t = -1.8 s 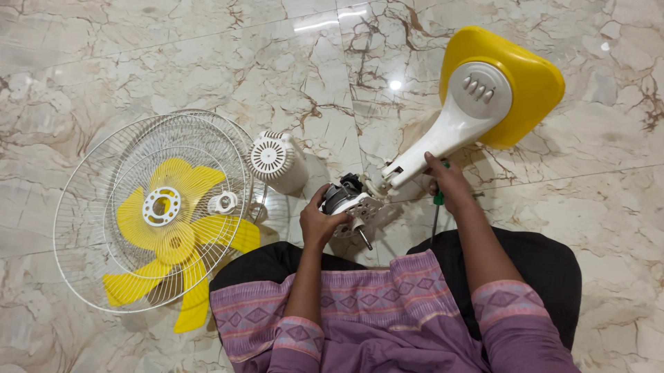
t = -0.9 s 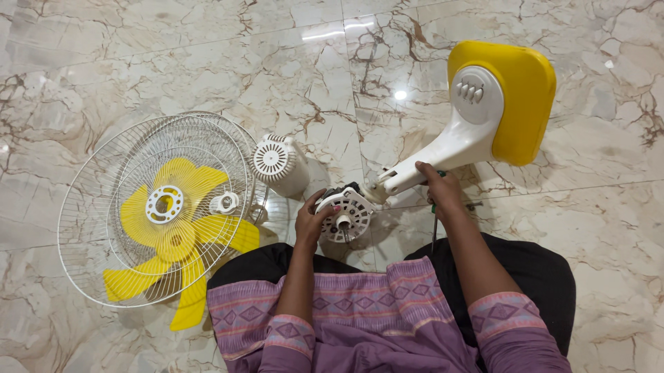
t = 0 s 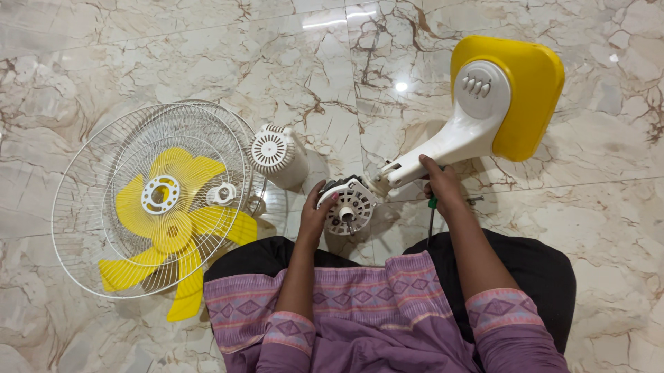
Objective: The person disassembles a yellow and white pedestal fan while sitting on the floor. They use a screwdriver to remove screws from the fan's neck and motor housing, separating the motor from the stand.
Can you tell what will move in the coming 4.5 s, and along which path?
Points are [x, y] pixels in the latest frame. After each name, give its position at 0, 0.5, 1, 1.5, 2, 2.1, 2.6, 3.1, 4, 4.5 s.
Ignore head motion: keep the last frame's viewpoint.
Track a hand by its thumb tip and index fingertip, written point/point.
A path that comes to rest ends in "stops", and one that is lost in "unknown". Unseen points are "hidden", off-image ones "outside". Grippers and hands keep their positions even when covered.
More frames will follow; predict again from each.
left hand: [334, 196]/[326, 182] [345, 208]/[327, 199] [340, 202]/[349, 209] [353, 215]/[342, 198] [358, 218]/[325, 178] [358, 217]/[325, 177] [353, 209]/[323, 175] [355, 209]/[324, 176] [335, 211]/[331, 180] [337, 214]/[320, 186]
right hand: [423, 157]/[429, 167] [418, 160]/[421, 173] [414, 165]/[417, 178] [413, 165]/[415, 182] [413, 163]/[415, 179] [414, 163]/[416, 176] [412, 161]/[415, 173] [408, 169]/[414, 175] [410, 167]/[417, 171] [406, 164]/[415, 171]

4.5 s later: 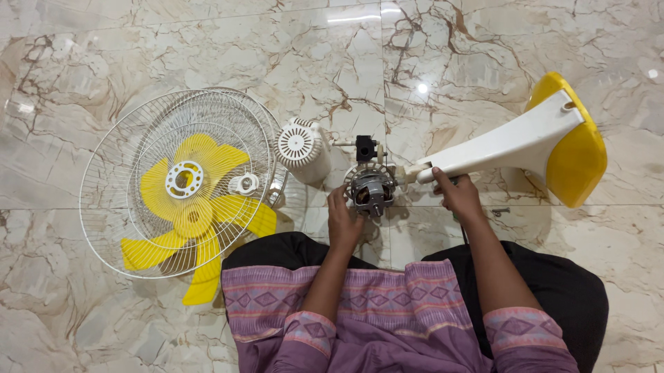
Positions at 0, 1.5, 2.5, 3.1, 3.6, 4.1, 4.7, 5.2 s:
yellow and white fan stand with motor: [498, 147] [498, 148] [497, 161] [492, 162] [499, 157] [493, 156] stops
green-handled screwdriver: [460, 212] [456, 209] [431, 235] [435, 223] [451, 187] [438, 194] stops
left hand: [360, 214]/[345, 185] [370, 217]/[366, 186] [374, 217]/[353, 184] [375, 219]/[354, 184] [375, 220]/[355, 182] [375, 218]/[351, 177] [376, 223]/[349, 177] [376, 223]/[351, 177]
right hand: [435, 168]/[443, 176] [438, 195]/[450, 195] [417, 240]/[415, 221] [427, 224]/[424, 213] [472, 191]/[472, 175] [468, 191]/[467, 193] [467, 191]/[463, 197] [464, 193]/[460, 199]

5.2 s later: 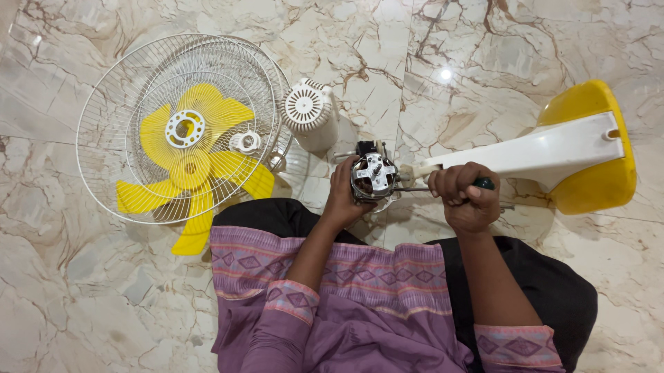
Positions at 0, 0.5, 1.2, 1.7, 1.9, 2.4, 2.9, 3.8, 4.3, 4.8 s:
green-handled screwdriver: [440, 188] [435, 186] [426, 183] [423, 185] [422, 186] [423, 193] [418, 179] [425, 183] [420, 184] [417, 179]
right hand: [473, 192]/[468, 197] [467, 182]/[461, 193] [456, 163]/[446, 179] [430, 173]/[437, 173] [432, 176]/[439, 178] [431, 194]/[440, 202] [417, 166]/[441, 157] [428, 169]/[459, 154] [415, 186]/[449, 166] [431, 175]/[446, 145]

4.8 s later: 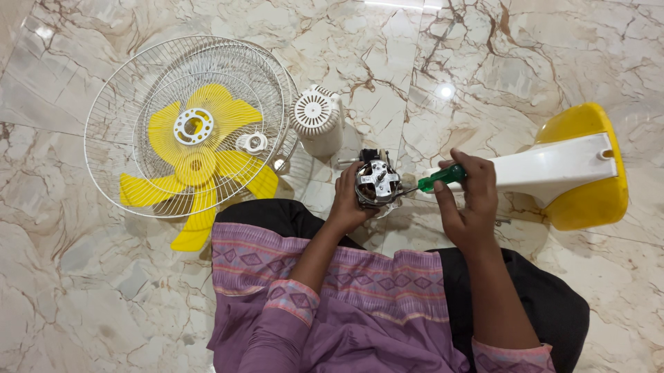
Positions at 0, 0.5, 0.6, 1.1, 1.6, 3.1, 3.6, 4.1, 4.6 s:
right hand: [438, 181]/[454, 153] [438, 183]/[453, 157] [438, 183]/[453, 158] [443, 182]/[455, 161] [438, 185]/[450, 168] [448, 178]/[472, 148] [452, 176]/[475, 145] [447, 176]/[467, 150] [445, 178]/[455, 159]

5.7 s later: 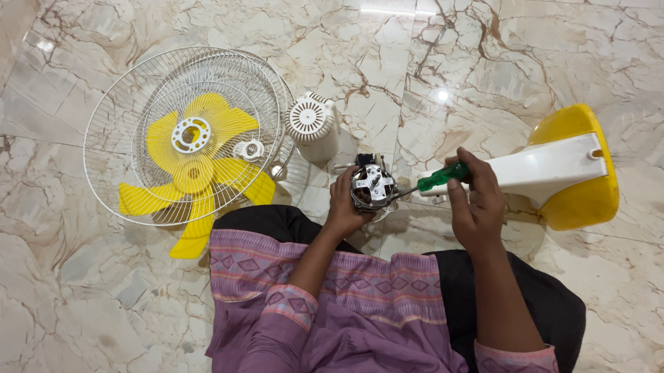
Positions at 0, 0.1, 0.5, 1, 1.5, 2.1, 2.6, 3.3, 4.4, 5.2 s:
left hand: [374, 216]/[356, 167] [375, 215]/[355, 167] [373, 215]/[355, 167] [374, 215]/[355, 166] [373, 212]/[352, 164] [387, 213]/[353, 166] [390, 211]/[384, 186] [387, 210]/[385, 188] [391, 206]/[384, 188] [391, 205]/[386, 189]
right hand: [451, 180]/[459, 152] [451, 181]/[457, 152] [439, 183]/[445, 159] [428, 188]/[432, 170] [423, 198]/[432, 192] [434, 184]/[442, 168] [425, 184]/[433, 170] [438, 184]/[456, 167] [430, 183]/[443, 166] [432, 184]/[441, 163]

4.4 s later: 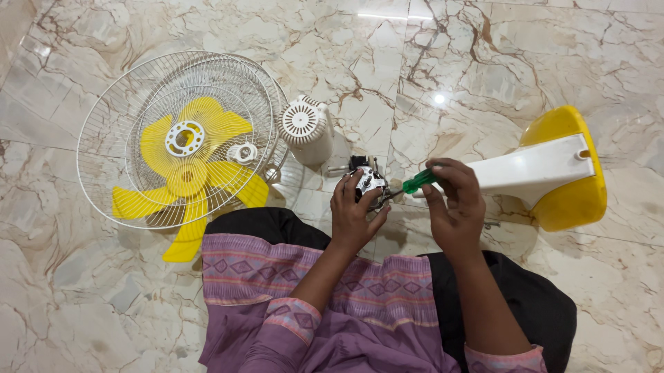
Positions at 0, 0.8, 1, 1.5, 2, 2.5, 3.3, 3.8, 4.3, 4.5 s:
right hand: [423, 187]/[436, 170] [425, 188]/[434, 167] [425, 185]/[439, 171] [428, 185]/[444, 176] [419, 188]/[439, 172] [434, 185]/[440, 161] [416, 190]/[431, 168] [414, 197]/[427, 167] [428, 193]/[433, 167] [420, 189]/[430, 170]

